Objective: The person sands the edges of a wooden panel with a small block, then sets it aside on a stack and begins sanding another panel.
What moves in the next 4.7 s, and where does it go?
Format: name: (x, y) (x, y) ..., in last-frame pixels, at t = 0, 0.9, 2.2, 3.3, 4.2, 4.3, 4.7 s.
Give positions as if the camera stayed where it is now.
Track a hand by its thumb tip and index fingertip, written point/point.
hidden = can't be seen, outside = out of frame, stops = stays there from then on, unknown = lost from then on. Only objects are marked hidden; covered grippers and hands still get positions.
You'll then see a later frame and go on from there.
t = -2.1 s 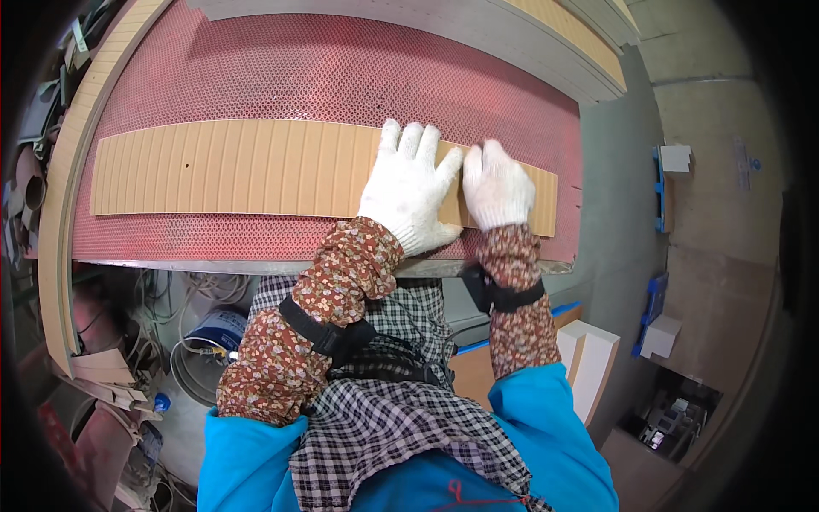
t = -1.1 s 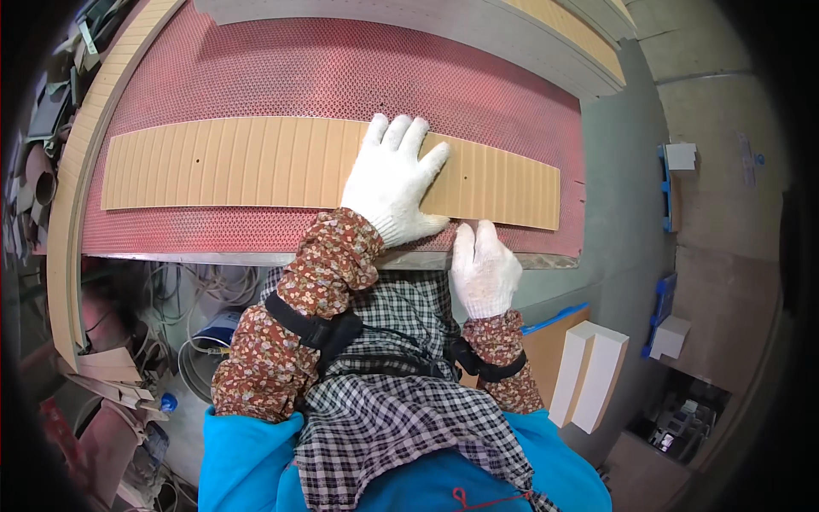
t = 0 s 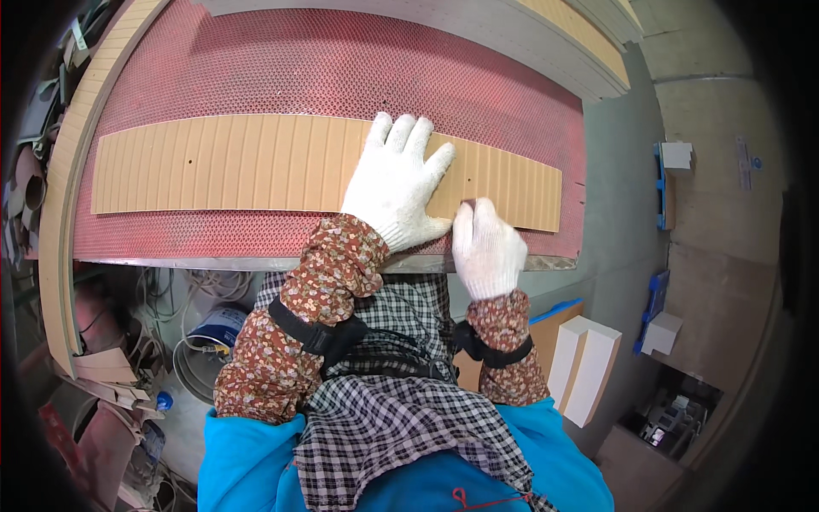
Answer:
long grooved wooden panel: (324, 164) (324, 161) (325, 162) (341, 161) (279, 148) (278, 147) (293, 143)
small reddish-brown sanding block: (468, 205) (473, 178) (481, 122) (488, 228) (497, 215) (497, 214) (494, 221)
right hand: (463, 206)/(470, 210) (465, 178)/(474, 185) (474, 121)/(484, 130) (482, 229)/(487, 234) (487, 216)/(496, 212) (488, 217)/(497, 214) (480, 227)/(496, 227)

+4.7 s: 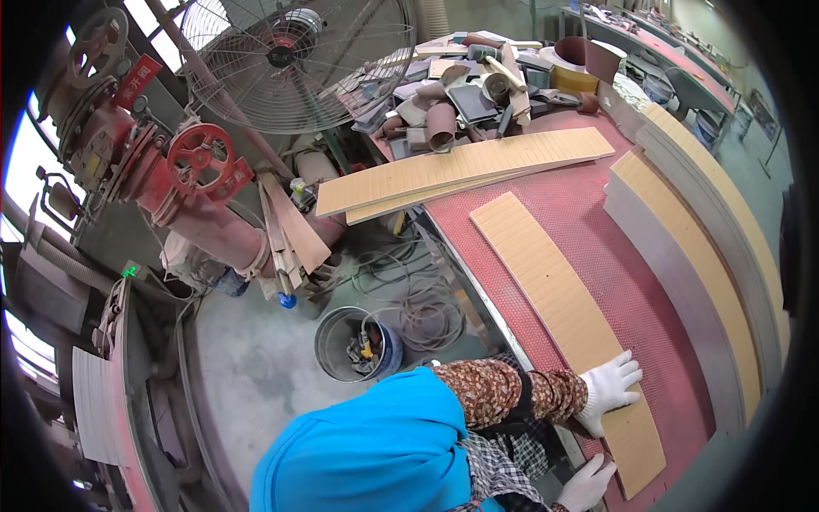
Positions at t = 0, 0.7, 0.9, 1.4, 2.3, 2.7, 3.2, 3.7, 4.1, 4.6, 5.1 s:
long grooved wooden panel: (576, 319) (568, 320) (580, 340) (584, 349) stops
small reddish-brown sanding block: (605, 460) (604, 463) (601, 450) (592, 452) (605, 438) (613, 432) (629, 414) (649, 396) (633, 413) (620, 423) (619, 427)
left hand: (597, 432)/(633, 394) (604, 431)/(627, 400) (599, 417)/(630, 382) (591, 415)/(629, 378) (586, 407)/(626, 367) (588, 408)/(628, 369) stops
right hand: (598, 454)/(600, 466) (601, 457)/(605, 459) (599, 444)/(601, 450) (587, 450)/(587, 461) (602, 437)/(599, 448) (610, 430)/(608, 439) (626, 413)/(624, 421) (644, 397)/(644, 405) (631, 409)/(630, 416) (622, 418)/(621, 424) (618, 424)/(617, 430)

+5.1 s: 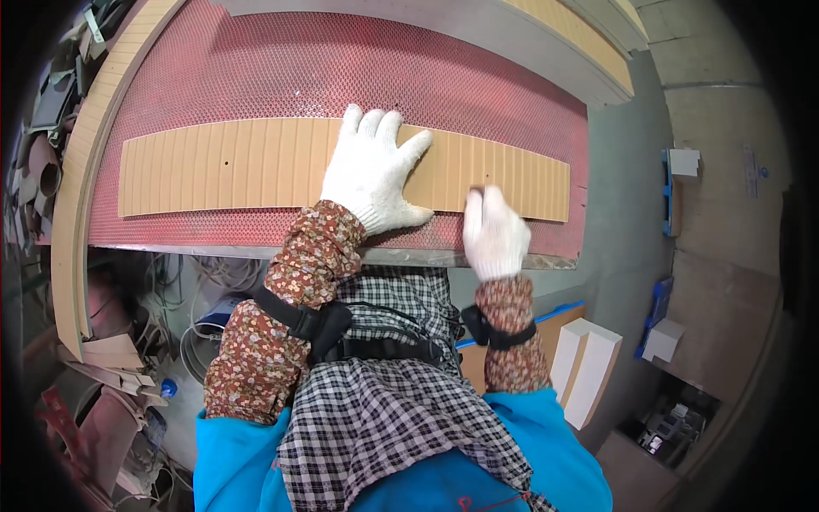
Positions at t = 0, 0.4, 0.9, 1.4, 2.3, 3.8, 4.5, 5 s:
small reddish-brown sanding block: (479, 191) (479, 177) (479, 150) (476, 208) (478, 202) (469, 149) (468, 195) (473, 144)
right hand: (475, 191)/(480, 194) (476, 186)/(482, 191) (474, 151)/(481, 156) (472, 206)/(477, 208) (474, 201)/(480, 204) (465, 152)/(472, 158) (463, 197)/(470, 203) (464, 147)/(473, 157)

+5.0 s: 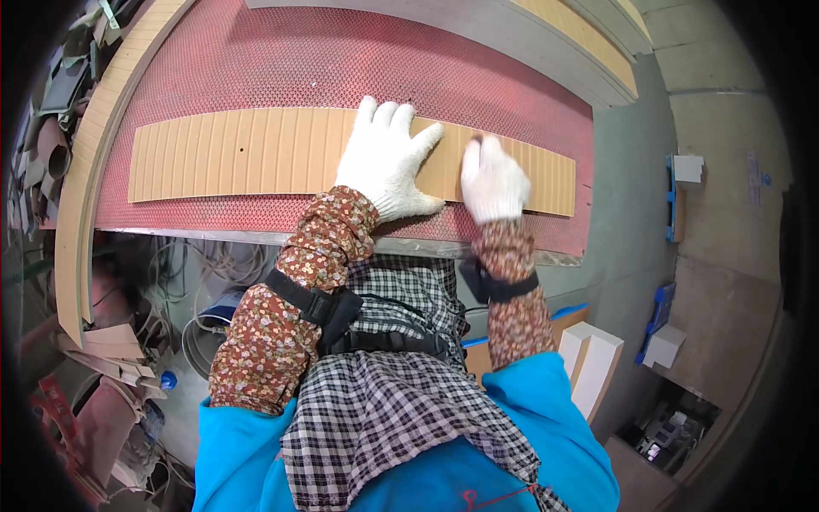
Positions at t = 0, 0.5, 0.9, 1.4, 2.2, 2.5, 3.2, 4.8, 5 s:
small reddish-brown sanding block: (479, 140) (475, 141) (476, 152) (465, 201) (463, 133) (462, 199) (464, 180) (456, 123) (455, 131)
right hand: (470, 142)/(479, 153) (470, 144)/(478, 151) (471, 154)/(478, 162) (457, 208)/(466, 210) (460, 136)/(469, 146) (455, 200)/(464, 208) (459, 177)/(467, 182) (448, 133)/(458, 143) (447, 119)/(459, 129)

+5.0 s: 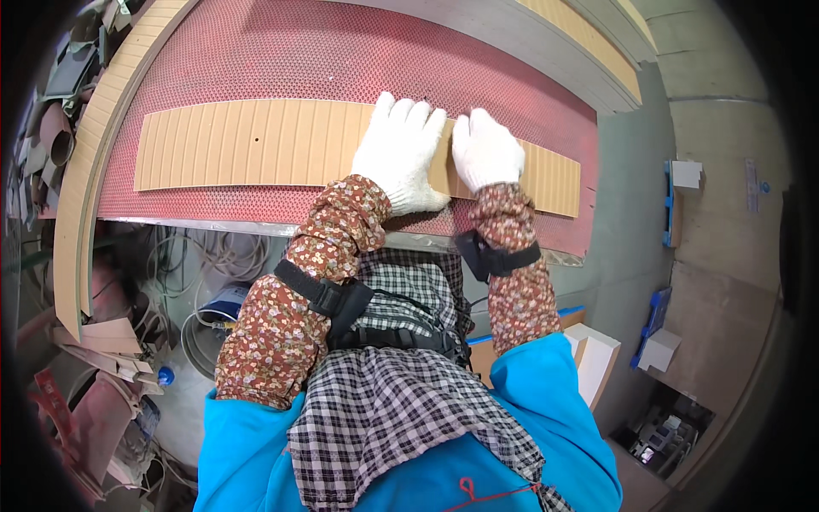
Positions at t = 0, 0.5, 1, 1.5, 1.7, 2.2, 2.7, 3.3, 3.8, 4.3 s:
small reddish-brown sanding block: (467, 132) (464, 150) (464, 156) (451, 195) (451, 194) (453, 170) (455, 147) (456, 176) (441, 193) hidden
left hand: (442, 187)/(439, 113) (442, 184)/(439, 113) (443, 188)/(440, 111) (422, 179)/(413, 108) (424, 184)/(412, 108) (420, 183)/(412, 109) (425, 183)/(410, 109) (426, 182)/(410, 111) (428, 183)/(412, 112) (421, 182)/(413, 112)
right hand: (459, 120)/(469, 130) (462, 151)/(469, 160) (460, 158)/(469, 168) (445, 201)/(454, 210) (446, 197)/(452, 202) (448, 115)/(460, 125) (451, 147)/(458, 156) (448, 178)/(458, 186) (434, 198)/(444, 206) (441, 106)/(452, 117)

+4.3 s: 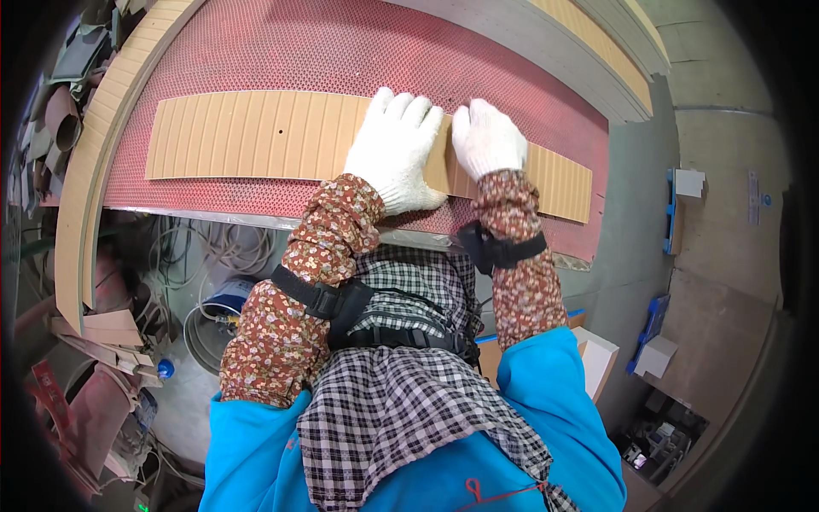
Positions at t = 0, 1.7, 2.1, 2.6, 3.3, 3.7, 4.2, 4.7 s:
long grooved wooden panel: (401, 143) (460, 159) (450, 158) (481, 171) (478, 182) stops
small reddish-brown sanding block: hidden hidden (496, 209) (499, 211) (520, 234) (513, 234) (528, 233) (540, 158)
left hand: (438, 183)/(434, 113) (449, 171)/(465, 113) (432, 190)/(466, 123) (454, 195)/(494, 138) (441, 207)/(453, 134) (460, 214)/(467, 139) (466, 215)/(475, 141) (470, 213)/(478, 143)
right hand: (460, 109)/(469, 120) (491, 208)/(496, 213) (485, 222)/(490, 218) (487, 224)/(495, 217) (514, 233)/(517, 234) (511, 236)/(512, 243) (523, 237)/(527, 241) (535, 160)/(538, 166)

